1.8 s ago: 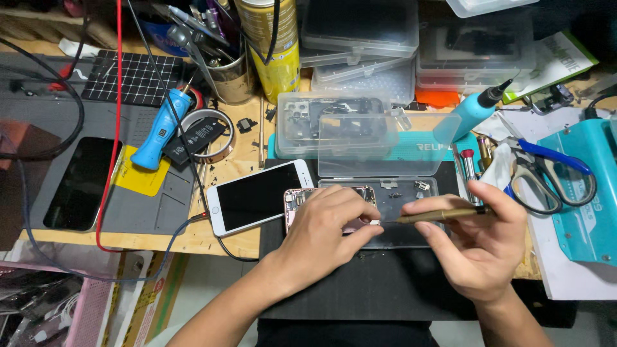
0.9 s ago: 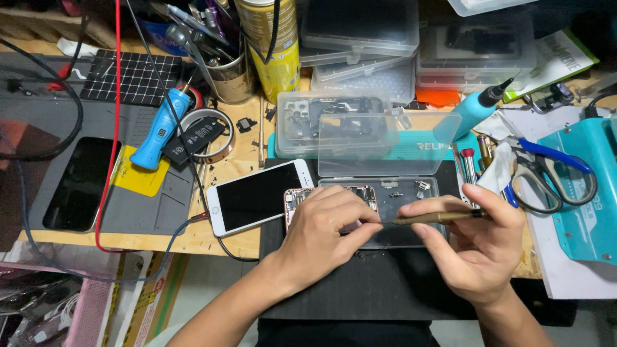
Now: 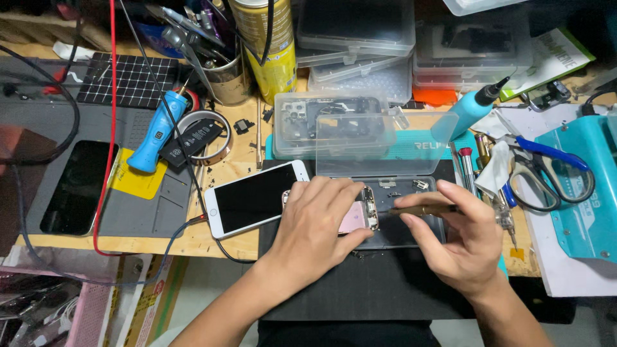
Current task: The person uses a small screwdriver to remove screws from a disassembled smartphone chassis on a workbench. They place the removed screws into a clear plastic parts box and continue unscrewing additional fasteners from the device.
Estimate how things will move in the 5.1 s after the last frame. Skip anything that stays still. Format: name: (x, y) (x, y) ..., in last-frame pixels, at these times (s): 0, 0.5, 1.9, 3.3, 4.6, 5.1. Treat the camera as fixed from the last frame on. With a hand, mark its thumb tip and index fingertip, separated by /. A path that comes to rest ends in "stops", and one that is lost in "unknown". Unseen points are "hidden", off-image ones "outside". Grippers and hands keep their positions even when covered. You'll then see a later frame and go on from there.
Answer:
small bronze precision screwdriver: (424, 209) (408, 203) (406, 203) (404, 198) (402, 196) (397, 197)
right hand: (408, 220)/(443, 182) (397, 212)/(418, 174) (396, 212)/(414, 174) (398, 210)/(410, 167) (400, 202)/(399, 167) (394, 206)/(391, 171)

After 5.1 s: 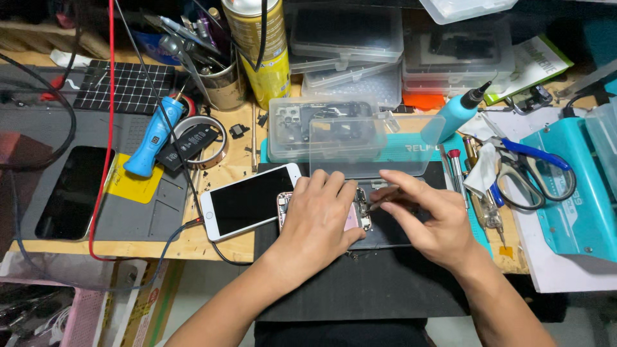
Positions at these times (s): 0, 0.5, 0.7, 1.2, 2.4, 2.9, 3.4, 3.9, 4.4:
small bronze precision screwdriver: (389, 198) (410, 191) (455, 184) (412, 200) (454, 191) (430, 189) (421, 192) (422, 203) (419, 198)
left hand: (360, 237)/(354, 188) (359, 237)/(355, 194) (363, 233)/(355, 186) (369, 224)/(366, 195) (380, 209)/(376, 198) (394, 202)/(392, 193) stops
right hand: (386, 206)/(383, 172) (405, 201)/(424, 154) (448, 191)/(453, 170) (404, 207)/(407, 193) (442, 198)/(451, 184) (417, 198)/(415, 183) (407, 204)/(398, 194) (403, 209)/(403, 199) (403, 202)/(404, 196)

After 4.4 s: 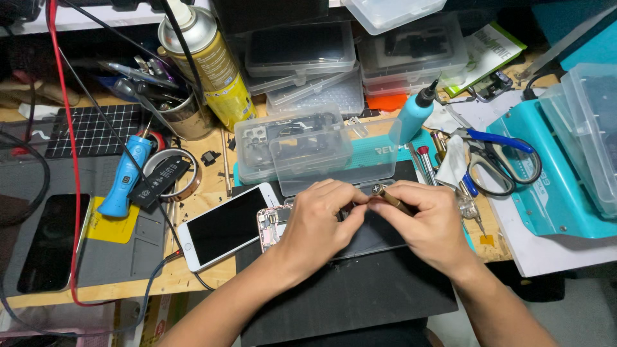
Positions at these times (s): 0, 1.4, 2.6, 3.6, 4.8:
left hand: (363, 208)/(361, 201) (343, 201)/(337, 199) (362, 211)/(361, 201) (357, 206)/(353, 203) (361, 208)/(360, 203)
right hand: (377, 206)/(378, 200) (379, 213)/(372, 201) (383, 210)/(379, 197) (388, 205)/(386, 209) (384, 202)/(372, 198)

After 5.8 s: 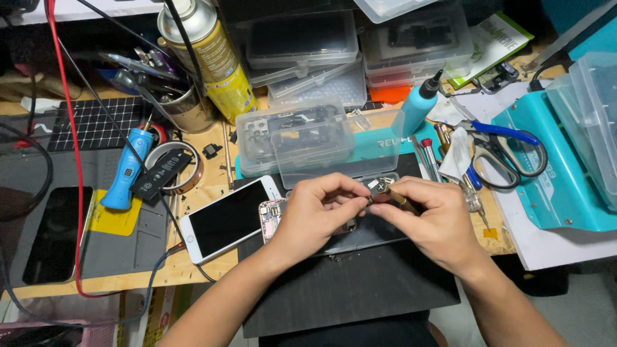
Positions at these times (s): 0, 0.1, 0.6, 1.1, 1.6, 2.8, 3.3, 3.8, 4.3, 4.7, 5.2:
small bronze precision screwdriver: (398, 199) (398, 198) (397, 206) (396, 198) (411, 183) (410, 174) (418, 171) (421, 179) (432, 179) (416, 188) (424, 181)
left hand: (363, 202)/(368, 197) (362, 203)/(367, 197) (363, 210)/(367, 203) (354, 196)/(351, 192) (358, 199)/(355, 197) (342, 201)/(339, 194) (363, 209)/(361, 190) (370, 214)/(365, 210) (384, 221)/(397, 211) (369, 204)/(376, 190) (357, 224)/(353, 205)
right hand: (376, 211)/(384, 200) (378, 210)/(385, 198) (383, 209)/(382, 202) (387, 208)/(393, 202) (408, 182)/(395, 188) (398, 188)/(421, 138) (404, 185)/(432, 128) (408, 195)/(411, 165) (419, 195)/(422, 170) (408, 204)/(412, 187) (404, 196)/(413, 175)

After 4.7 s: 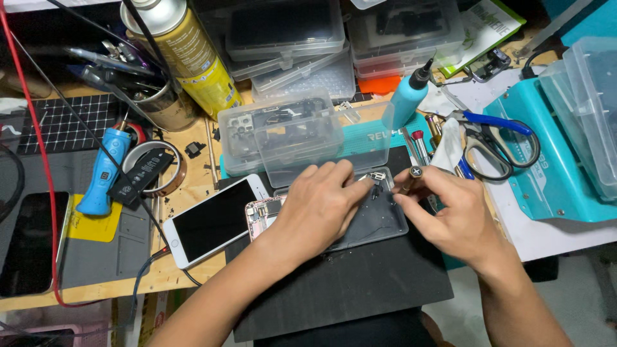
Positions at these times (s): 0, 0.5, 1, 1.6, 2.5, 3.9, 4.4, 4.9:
small bronze precision screwdriver: (408, 182) (416, 176) (389, 186) (392, 193) (369, 194) (366, 191) (362, 192) (360, 193)
left hand: (359, 200)/(367, 186) (347, 223)/(343, 203) (330, 226)/(326, 221) (329, 222)/(327, 219) (330, 240)/(317, 190) stops
right hand: (400, 199)/(403, 182) (396, 192)/(404, 170) (373, 203)/(380, 179) (371, 211)/(382, 189) (362, 206)/(373, 163) (360, 198)/(366, 163) (359, 200)/(363, 171) (359, 205)/(356, 173)

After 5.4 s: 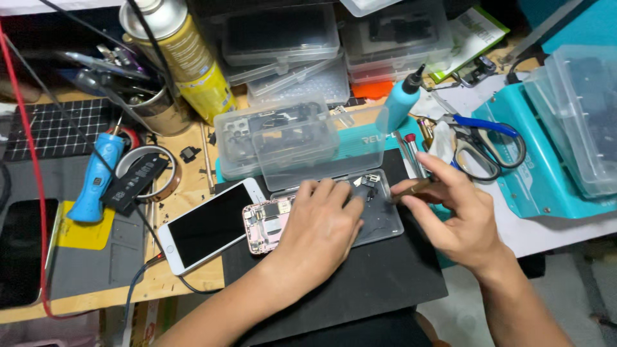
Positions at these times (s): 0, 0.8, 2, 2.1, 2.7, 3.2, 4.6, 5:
small bronze precision screwdriver: (415, 188) (406, 179) (360, 188) (359, 191) (367, 187) (362, 187) (355, 185) (352, 185)
left hand: (359, 225)/(356, 211) (351, 220)/(346, 200) (312, 214)/(307, 212) (314, 215)/(308, 214) (326, 235)/(314, 194) stops
right hand: (410, 199)/(421, 153) (398, 194)/(424, 139) (355, 202)/(370, 155) (353, 206)/(368, 161) (361, 196)/(371, 159) (359, 196)/(365, 159) (350, 191)/(353, 156) (353, 194)/(348, 155)

